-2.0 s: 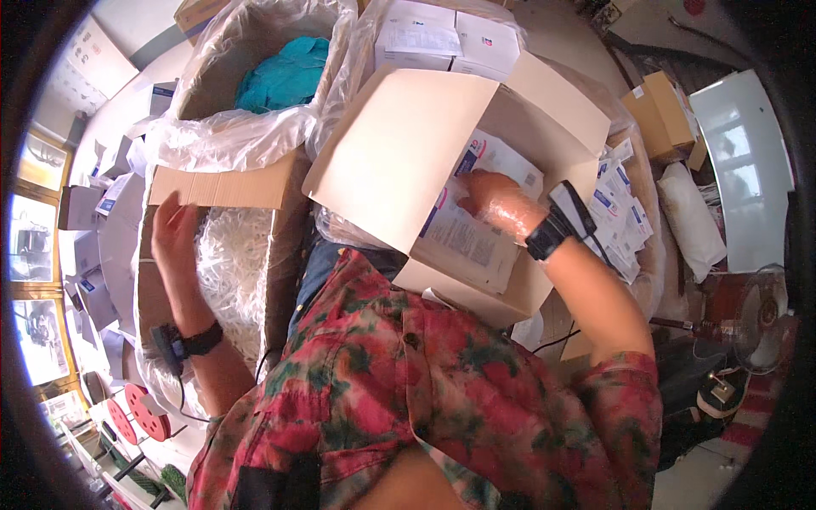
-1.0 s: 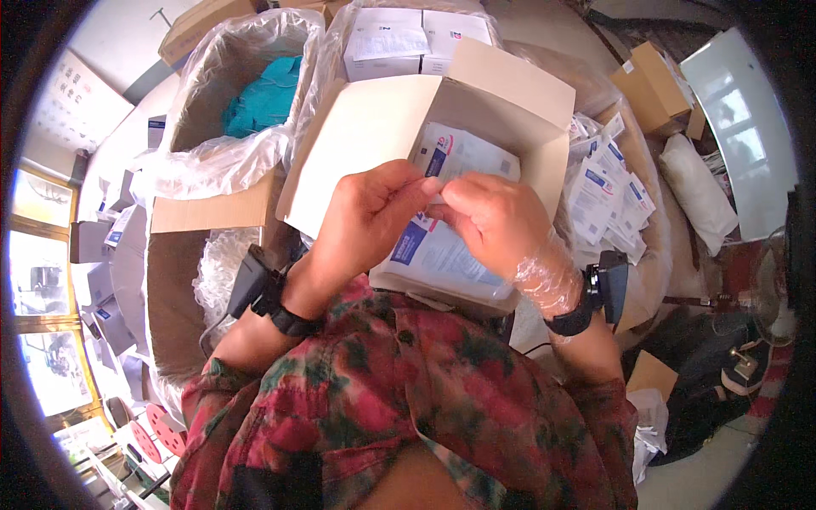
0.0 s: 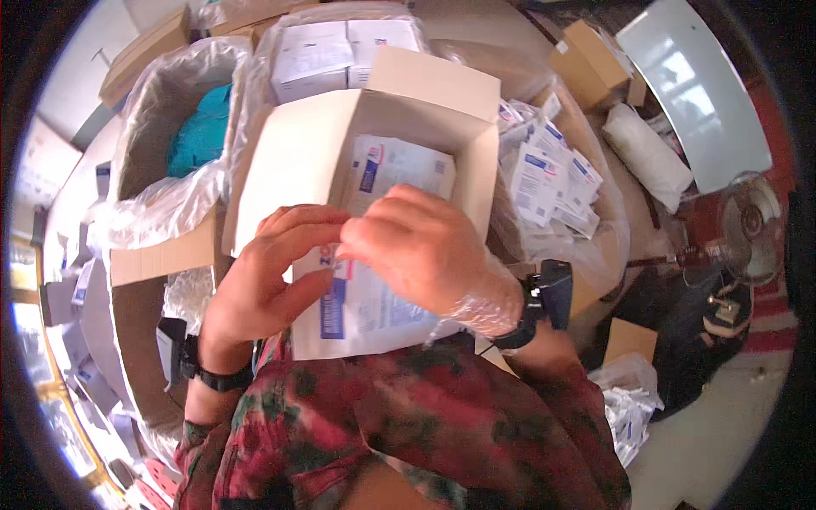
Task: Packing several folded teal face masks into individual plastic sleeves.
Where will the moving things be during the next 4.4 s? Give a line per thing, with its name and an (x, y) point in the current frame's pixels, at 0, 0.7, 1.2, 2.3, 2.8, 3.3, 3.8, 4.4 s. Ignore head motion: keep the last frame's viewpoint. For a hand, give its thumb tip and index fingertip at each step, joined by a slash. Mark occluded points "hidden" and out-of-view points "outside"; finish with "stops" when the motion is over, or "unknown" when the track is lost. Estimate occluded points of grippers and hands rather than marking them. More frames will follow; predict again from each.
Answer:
bunch of folded teal face masks: (291, 220) (235, 165) (244, 242) (329, 297) (319, 318) (309, 301) (310, 305) (306, 292)
white printed plastic sleeve: (370, 306) (461, 279) (446, 209) (437, 275) (398, 301) (410, 267) (400, 284) (340, 307)
pair of white printed plastic sleeves: (402, 172) (402, 172) (382, 171) (387, 199) (368, 242) (364, 201) (364, 178) (364, 200)
left hand: (328, 274)/(346, 233) (171, 194)/(179, 178) (169, 184)/(182, 188) (371, 200)/(373, 187) (351, 207)/(357, 211) (322, 192)/(329, 189) (332, 207)/(335, 195) (306, 178)/(312, 190)
right hand: (356, 256)/(361, 240) (493, 191)/(482, 195) (402, 166)/(406, 149) (405, 201)/(402, 174) (380, 230)/(390, 225) (400, 204)/(402, 155) (373, 220)/(373, 196) (349, 284)/(341, 274)

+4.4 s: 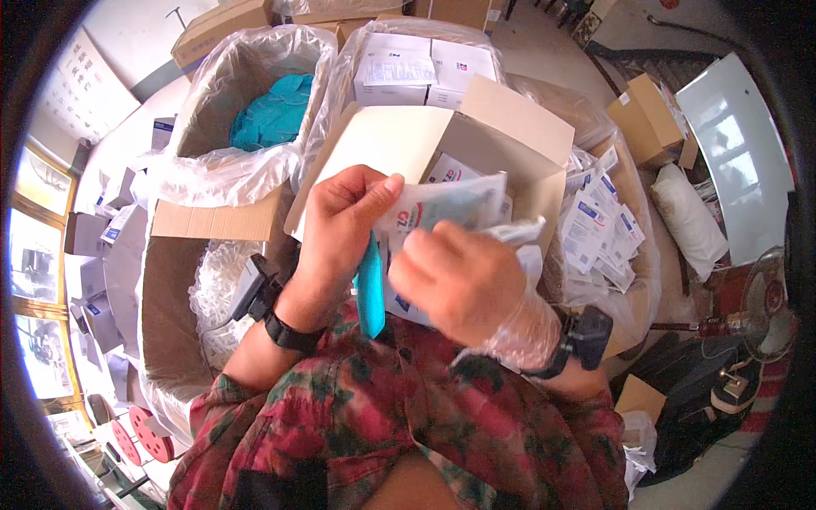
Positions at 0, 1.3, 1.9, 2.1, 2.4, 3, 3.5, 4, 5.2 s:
bunch of folded teal face masks: (371, 287) (348, 268) (286, 270) (334, 319) (318, 326) (314, 337) (335, 333) (333, 320) (305, 255)
white printed plastic sleeve: (408, 306) (394, 329) (465, 293) (451, 316) (458, 334) (456, 330) (457, 330) (505, 309) (613, 298)
pair of white printed plastic sleeves: (446, 214) (434, 250) (448, 205) (450, 213) (440, 238) (411, 255) (410, 268) (436, 270) (631, 220)
pair of folded teal face masks: hidden (433, 247) (472, 226) (451, 242) (456, 263) (427, 270) hidden hidden (339, 131)
left hand: (396, 182)/(397, 195) (391, 171)/(387, 187) (320, 187)/(317, 156) (401, 257)/(429, 224) (409, 300)/(430, 245) (401, 317)/(432, 265) (411, 295)/(436, 266) (373, 276)/(405, 242) (294, 151)/(296, 151)
right hand: (421, 286)/(417, 276) (445, 320)/(429, 306) (495, 266)/(492, 257) (487, 287)/(485, 274) (492, 302)/(483, 285) (471, 286)/(467, 271) (450, 288)/(440, 270) (496, 262)/(504, 229) (642, 258)/(638, 256)

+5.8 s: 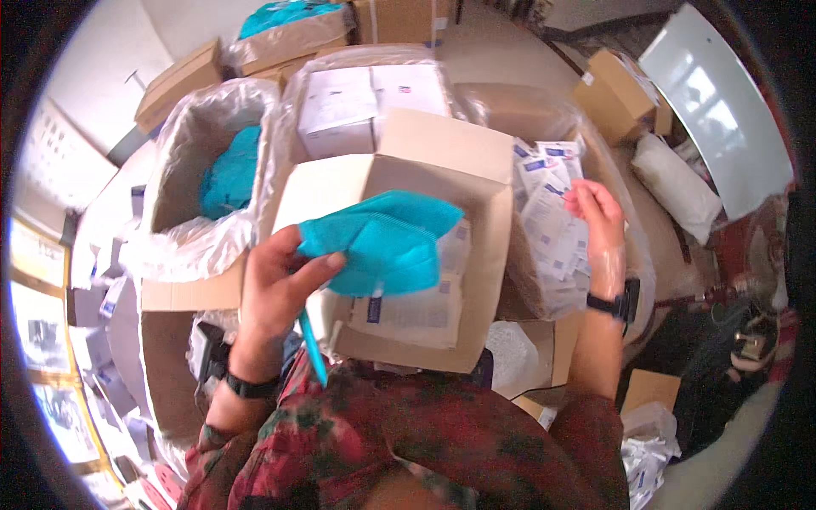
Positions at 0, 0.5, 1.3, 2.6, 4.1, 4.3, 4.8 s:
bunch of folded teal face masks: (314, 348) (272, 350) (299, 311) (199, 334) (334, 369) (337, 375) (326, 339)
pair of folded teal face masks: (380, 242) (351, 246) (313, 270) hidden hidden hidden hidden
pair of white printed plastic sleeves: (418, 232) (418, 232) (418, 232) (418, 232) (430, 309) (404, 313) (444, 280)
left hand: (337, 258)/(335, 240) (277, 248)/(286, 244) (221, 204)/(266, 194) (125, 243)/(147, 280) (363, 288)/(364, 286) (357, 280)/(362, 291) (334, 232)/(342, 255)
right hand: (579, 193)/(573, 186) (434, 274)/(439, 256) (336, 279)/(312, 247) (386, 242)/(391, 214) (386, 302)/(400, 287) (376, 304)/(390, 298) (380, 385)/(369, 367)

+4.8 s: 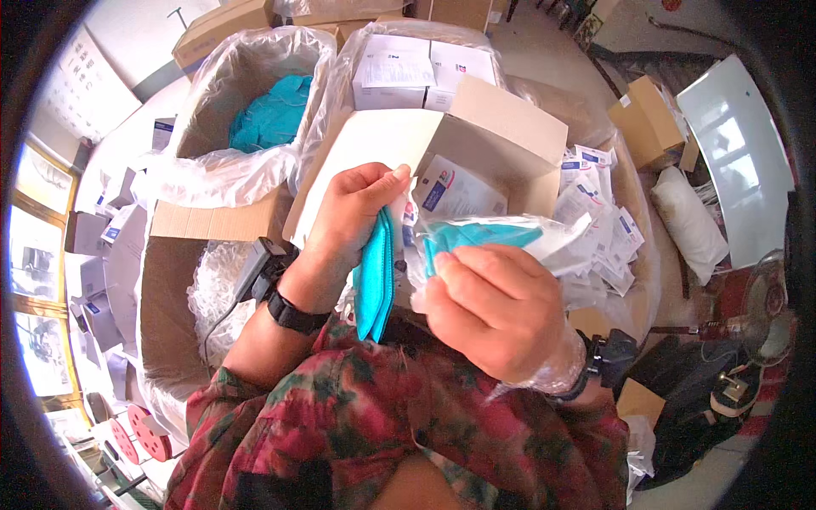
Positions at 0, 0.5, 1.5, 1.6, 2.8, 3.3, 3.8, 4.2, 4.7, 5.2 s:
bunch of folded teal face masks: (375, 275) (322, 260) (333, 338) (334, 338) (329, 269) (371, 264) (356, 282) (353, 283) (367, 253) (367, 247)
pair of white printed plastic sleeves: (491, 242) (456, 272) (434, 327) (435, 330) (600, 218) (590, 220) hidden hidden hidden hidden
pair of folded teal face masks: (478, 236) hidden hidden hidden (382, 149) (441, 160) (454, 196) (450, 203) (424, 204) (378, 231)
left hand: (408, 168)/(410, 193) (356, 179)/(349, 154) (393, 308)/(417, 274) (396, 306)/(419, 272) (337, 186)/(339, 171) (407, 179)/(396, 173) (403, 200)/(392, 197) (397, 193)/(399, 195) (310, 124)/(367, 132) (330, 134)/(349, 172)
right hand: (444, 321)/(441, 298) (500, 265)/(509, 253) (437, 280)/(438, 264) (431, 286)/(433, 269) (629, 274)/(627, 278) (636, 242)/(638, 236) (512, 208)/(524, 170) (518, 213)/(522, 198) (463, 214)/(486, 161) (391, 266)/(379, 223)

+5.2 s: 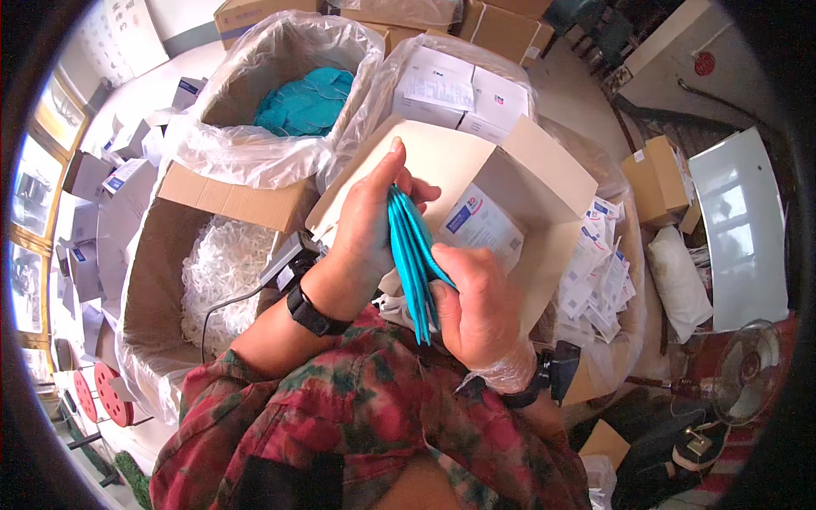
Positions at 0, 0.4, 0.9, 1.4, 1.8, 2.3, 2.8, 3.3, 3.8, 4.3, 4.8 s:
bunch of folded teal face masks: (413, 261) (317, 247) (355, 272) (393, 277) (423, 307) (425, 314) (426, 321) (424, 327) (362, 263) (403, 311) (413, 323)
white printed plastic sleeve: (485, 226) (485, 226) (475, 229) (487, 226) (501, 284) (485, 302) (496, 299) (491, 276) (537, 324) (528, 298) (523, 305)
left hand: (393, 142)/(403, 184) (294, 113)/(292, 158) (359, 158)/(346, 198) (441, 199)/(432, 174) (487, 237)/(486, 236) (478, 233)/(482, 235) (490, 264)/(486, 262) (467, 220)/(461, 236) (413, 180)/(421, 179) (483, 250)/(494, 233) (496, 285)/(500, 270)
right hand: (435, 285)/(439, 243) (495, 246)/(507, 223) (484, 216)/(486, 191) (494, 216)/(500, 212) (502, 250)/(509, 240) (498, 276)/(505, 277) (493, 275)/(510, 263) (475, 329)/(484, 327) (575, 328)/(597, 311) (539, 278)/(550, 271) (522, 269)/(534, 257)

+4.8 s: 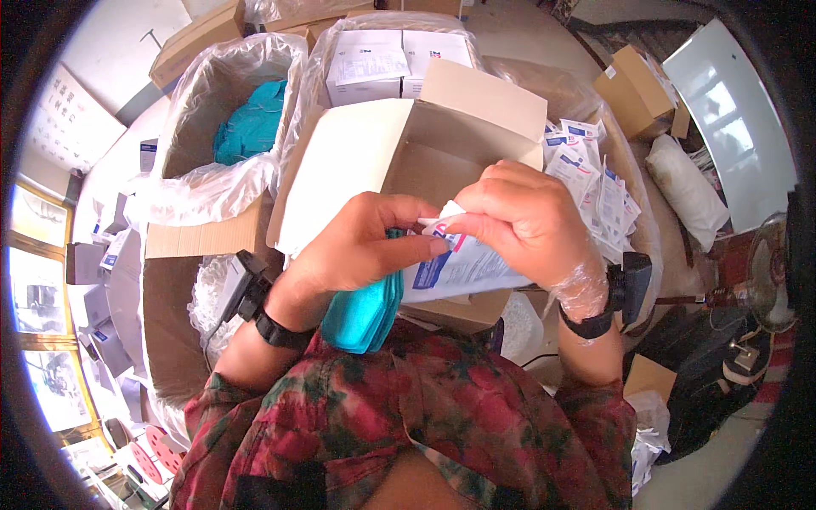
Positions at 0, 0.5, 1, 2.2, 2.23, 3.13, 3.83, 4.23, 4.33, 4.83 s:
bunch of folded teal face masks: (362, 311) (377, 302) (350, 290) (332, 291) (331, 292) (342, 263) (338, 266) (302, 268) (264, 271) (258, 287)
white printed plastic sleeve: (465, 265) (426, 243) (433, 222) (446, 233) (445, 233) (619, 196) (566, 205) stops
folded teal face mask: hidden hidden (422, 206) hidden hidden (422, 160) (365, 225) hidden hidden hidden
left hand: (440, 249)/(446, 230) (434, 224)/(418, 220) (386, 210)/(371, 205) (377, 223)/(380, 206) (378, 226)/(382, 207) (355, 155)/(358, 157) (288, 147)/(332, 155) (240, 156)/(263, 194) (204, 159)/(225, 198) (212, 182)/(220, 220)
right hand: (460, 224)/(469, 207) (431, 245)/(461, 225) (479, 236)/(504, 238) (494, 230)/(505, 215) (492, 231)/(505, 216) (648, 218)/(648, 215) (393, 260)/(391, 230) (395, 228)/(396, 204) (416, 192)/(416, 177) (417, 233)/(423, 216)

